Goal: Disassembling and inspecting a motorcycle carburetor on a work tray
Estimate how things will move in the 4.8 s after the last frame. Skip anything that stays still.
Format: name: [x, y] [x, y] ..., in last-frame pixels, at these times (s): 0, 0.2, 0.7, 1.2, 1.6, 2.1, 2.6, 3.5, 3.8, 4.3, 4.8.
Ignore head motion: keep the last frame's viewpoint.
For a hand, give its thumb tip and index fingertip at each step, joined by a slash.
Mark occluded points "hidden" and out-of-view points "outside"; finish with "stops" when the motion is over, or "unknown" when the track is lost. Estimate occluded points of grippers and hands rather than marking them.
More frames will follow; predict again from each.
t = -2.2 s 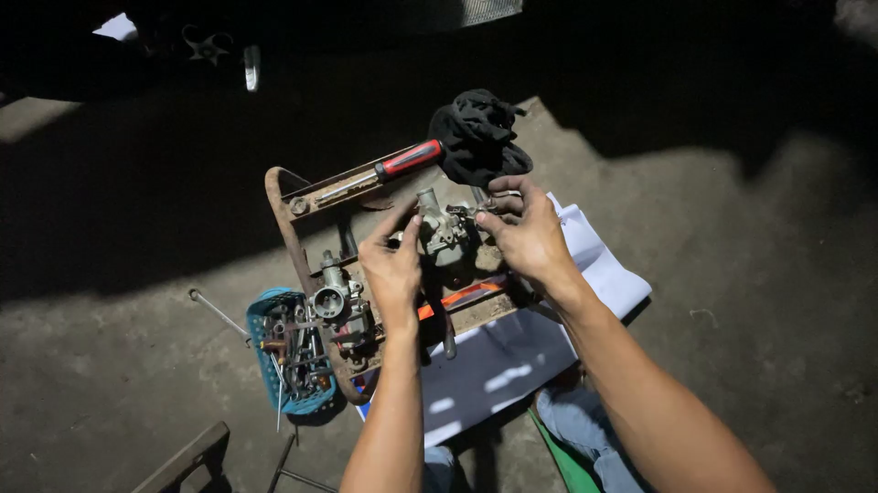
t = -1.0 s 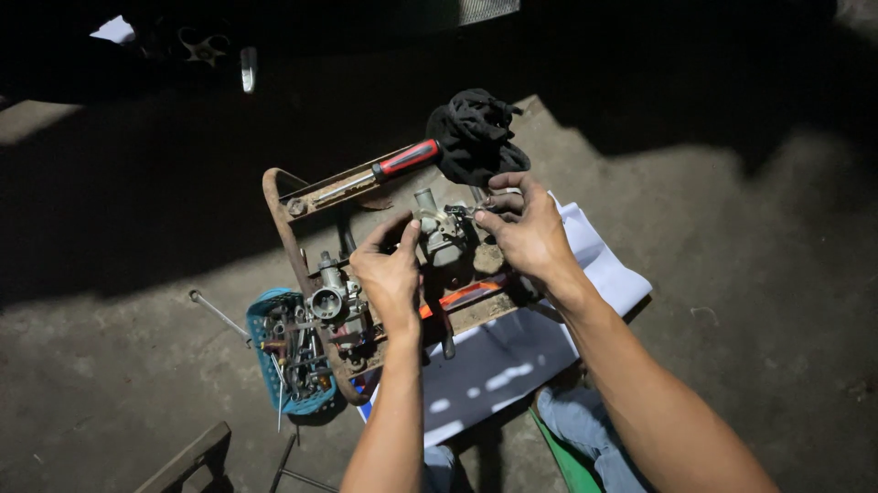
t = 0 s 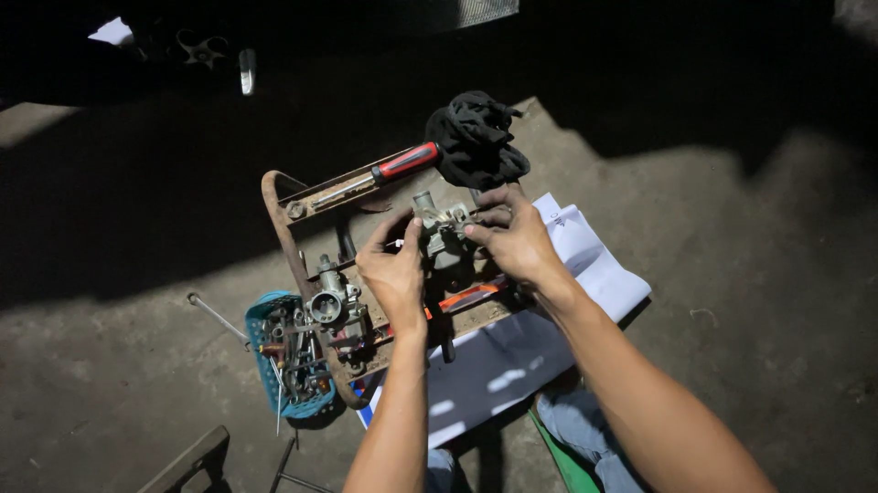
left hand: [420, 223]/[411, 207] [419, 220]/[410, 204] [423, 223]/[415, 210] [426, 219]/[417, 199] [448, 232]/[413, 208] [444, 231]/[392, 199] [450, 232]/[445, 216] [455, 231]/[447, 210] [458, 238]/[446, 216] [462, 240]/[448, 218] [464, 242]/[451, 218]
right hand: [468, 229]/[484, 200] [464, 234]/[477, 214] [466, 228]/[471, 216] [462, 232]/[480, 215] [469, 230]/[482, 221] [483, 228]/[497, 210] [472, 228]/[479, 217] [474, 229]/[481, 214] [471, 228]/[480, 214] [471, 231]/[481, 213] [460, 236]/[467, 216]

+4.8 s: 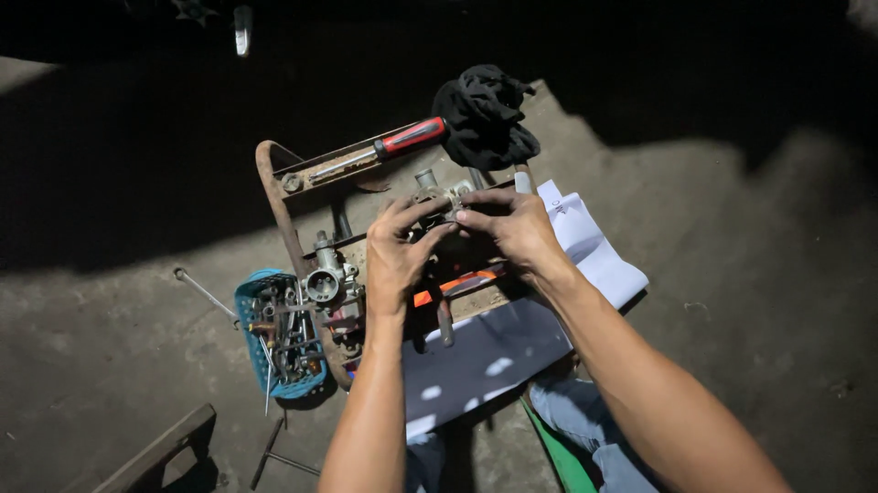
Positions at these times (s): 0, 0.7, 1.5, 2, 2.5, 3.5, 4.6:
left hand: [461, 226]/[449, 201] [452, 226]/[424, 180] [423, 210]/[419, 178] [411, 204]/[410, 187] [414, 209]/[410, 200] [416, 203]/[413, 192] [439, 213]/[421, 192]
right hand: [457, 220]/[465, 200] [448, 215]/[465, 196] [449, 213]/[467, 195] [454, 211]/[476, 183] [452, 215]/[466, 195] [466, 216]/[465, 189] [468, 207]/[475, 170]

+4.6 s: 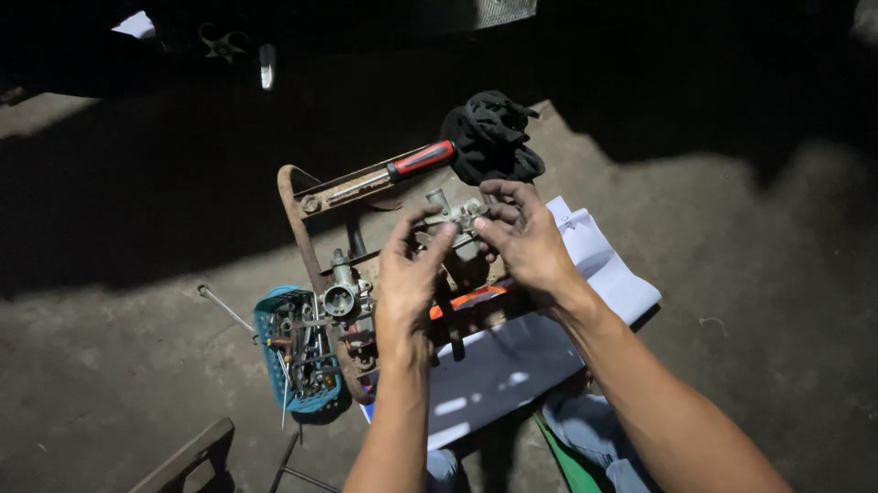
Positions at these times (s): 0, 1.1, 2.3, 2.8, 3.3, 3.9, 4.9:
right hand: [481, 225]/[488, 189] [476, 232]/[486, 216] [474, 232]/[484, 216] [476, 232]/[485, 217] [476, 231]/[487, 217] [476, 237]/[481, 223] [471, 239]/[479, 226]

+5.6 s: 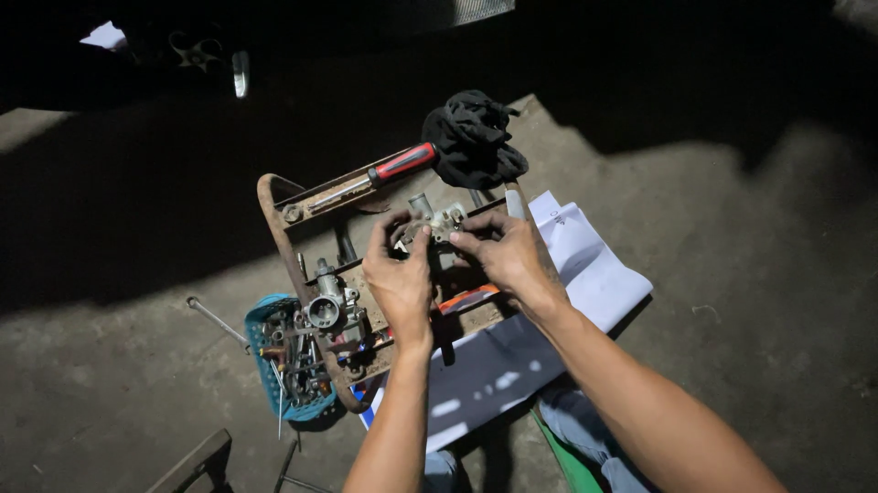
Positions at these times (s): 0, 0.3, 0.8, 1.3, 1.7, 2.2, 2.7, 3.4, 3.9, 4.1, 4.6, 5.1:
left hand: [434, 231]/[416, 210] [429, 227]/[411, 214] [432, 228]/[417, 213] [431, 227]/[418, 214] [433, 247]/[412, 232] [439, 248]/[430, 235] [437, 249]/[428, 239] [462, 248]/[450, 229] [456, 247]/[457, 234] [453, 247]/[454, 232] [453, 245]/[439, 223] [455, 229]/[401, 215]

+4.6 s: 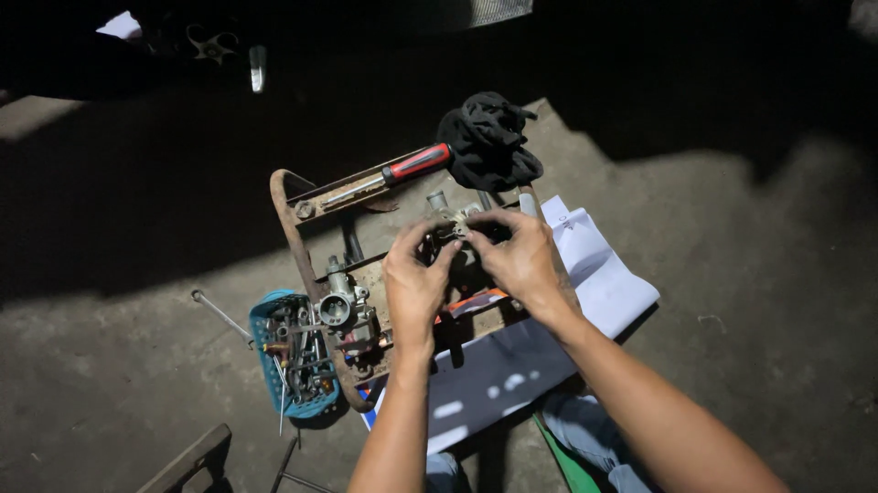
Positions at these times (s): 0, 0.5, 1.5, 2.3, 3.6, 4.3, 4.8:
silver carburetor with lever linkage and hoses: [450, 233] [446, 229] [448, 229] [446, 230] [447, 230] [445, 277] [434, 282]
left hand: [461, 242]/[447, 219] [463, 226]/[408, 210] [463, 229]/[430, 205] [461, 231]/[422, 205] [461, 236]/[417, 211] [493, 325]/[394, 256] [483, 330]/[396, 283]
right hand: [471, 240]/[469, 224] [470, 240]/[468, 229] [463, 254]/[471, 227] [460, 257]/[467, 228] [465, 279]/[485, 223] [460, 337]/[514, 292] [453, 329]/[508, 293]

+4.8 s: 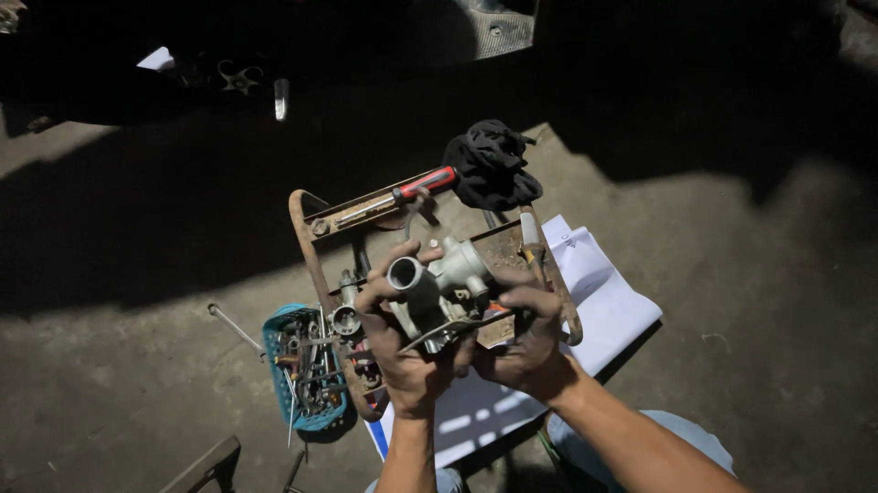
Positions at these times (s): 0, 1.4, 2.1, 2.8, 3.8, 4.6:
silver carburetor with lever linkage and hoses: [440, 290] [425, 281] [437, 280] [440, 268] [442, 268] [456, 273]
left hand: [486, 333]/[405, 290] [467, 302]/[397, 292] [495, 314]/[410, 289] [478, 306]/[414, 277] [479, 301]/[419, 276] [492, 304]/[434, 287]
right hand: [457, 336]/[509, 302] [483, 265]/[468, 259] [477, 278]/[474, 275] [493, 262]/[486, 264] [479, 270]/[477, 260] [498, 269]/[490, 263]

